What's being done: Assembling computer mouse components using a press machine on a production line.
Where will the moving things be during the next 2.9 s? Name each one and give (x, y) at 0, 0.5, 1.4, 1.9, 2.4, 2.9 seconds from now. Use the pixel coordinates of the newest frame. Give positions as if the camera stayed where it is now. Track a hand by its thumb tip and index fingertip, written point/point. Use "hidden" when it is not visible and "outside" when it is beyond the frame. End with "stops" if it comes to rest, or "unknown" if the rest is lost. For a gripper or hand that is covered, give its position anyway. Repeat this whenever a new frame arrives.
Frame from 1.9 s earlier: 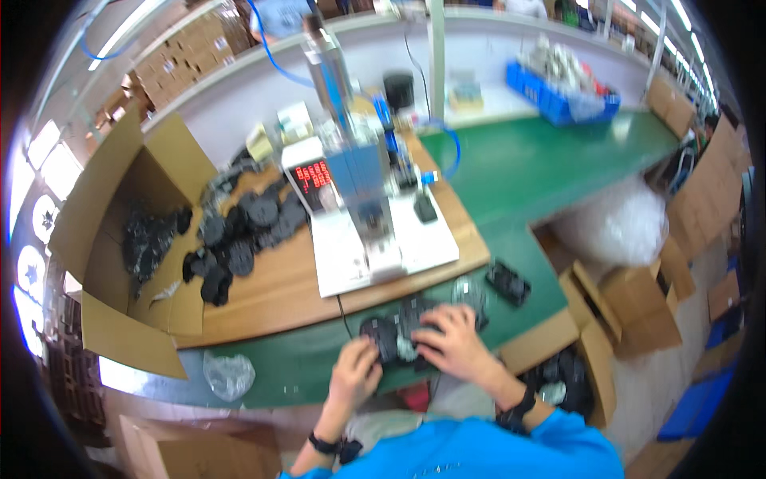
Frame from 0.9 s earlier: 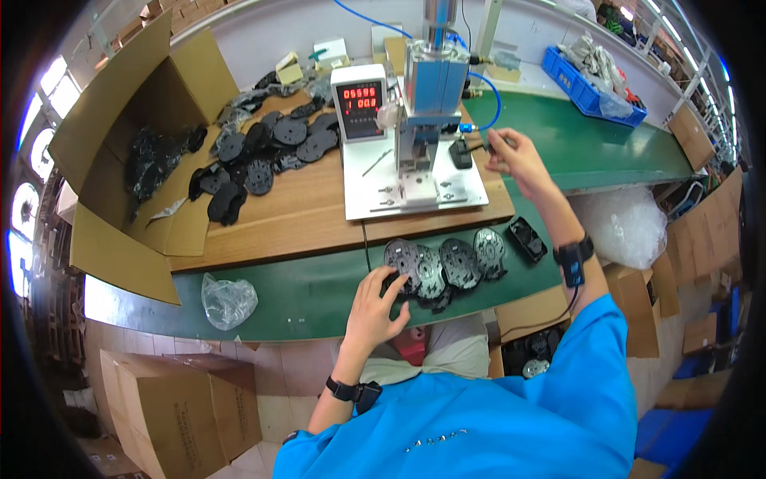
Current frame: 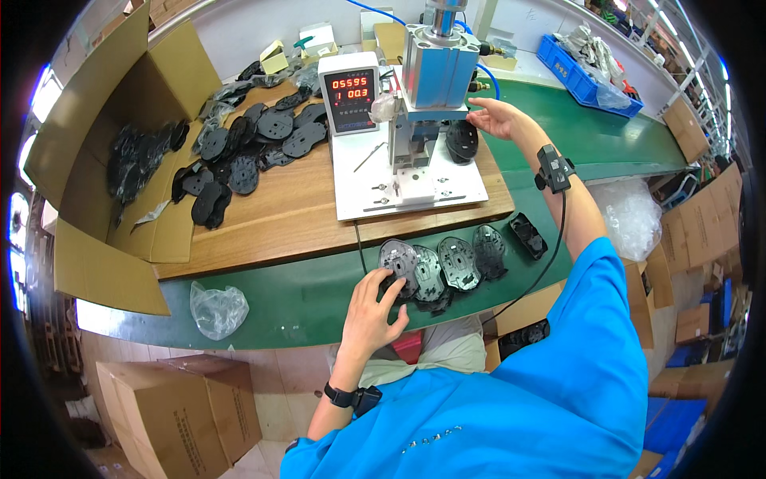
black mouse base plate: (462, 139) (456, 139) (444, 129) stops
right hand: (467, 99)/(467, 115) (471, 110)/(468, 114) (441, 154)/(474, 108) (439, 150)/(472, 108) stops

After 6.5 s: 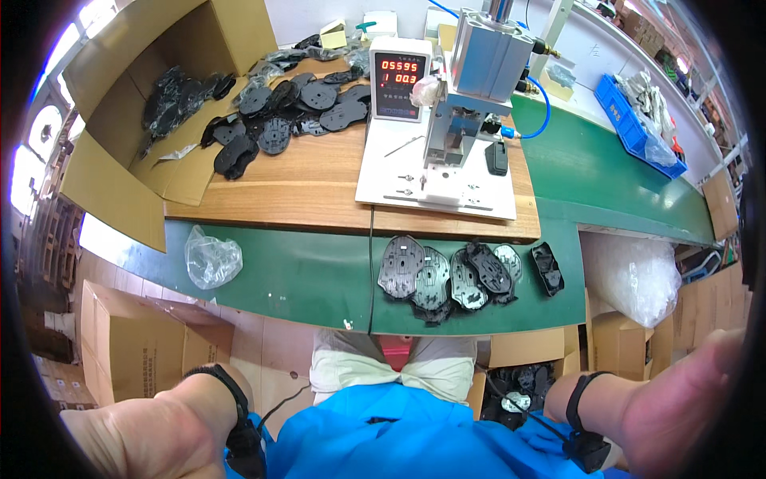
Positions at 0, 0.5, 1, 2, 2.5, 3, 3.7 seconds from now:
black mouse base plate: (487, 267) (487, 267) (487, 267) (487, 267) (487, 267) (487, 267) (503, 292)
stack of black mouse base plates: (414, 274) (414, 274) (414, 274) (414, 274) (414, 274) (414, 274) (431, 288)
stack of black mouse base plates: (476, 284) (476, 284) (476, 284) (476, 284) (476, 284) (476, 284) (485, 298)

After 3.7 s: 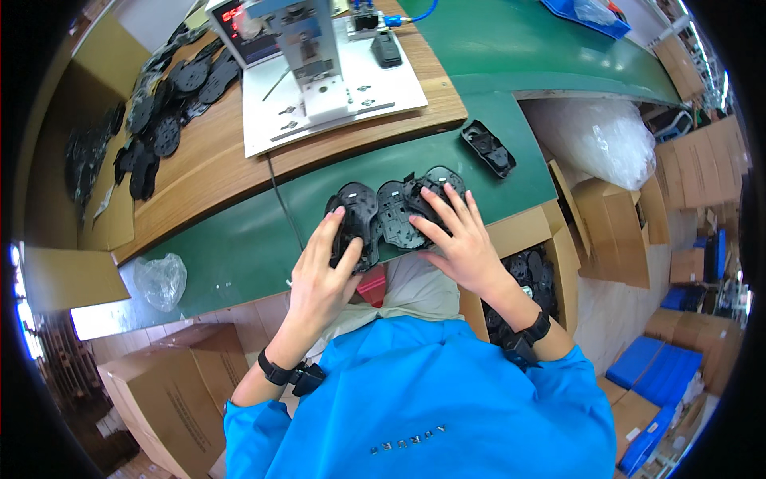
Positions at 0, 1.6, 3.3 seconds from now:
black mouse base plate: (429, 201) (474, 176) hidden
stack of black mouse base plates: (354, 222) (301, 210) (472, 304)
stack of black mouse base plates: (413, 213) (456, 199) hidden
left hand: (352, 273)/(359, 240) (296, 229)/(287, 214) (441, 316)/(449, 274)
right hand: (426, 256)/(411, 219) (428, 214)/(445, 197) (461, 315)/(458, 283)

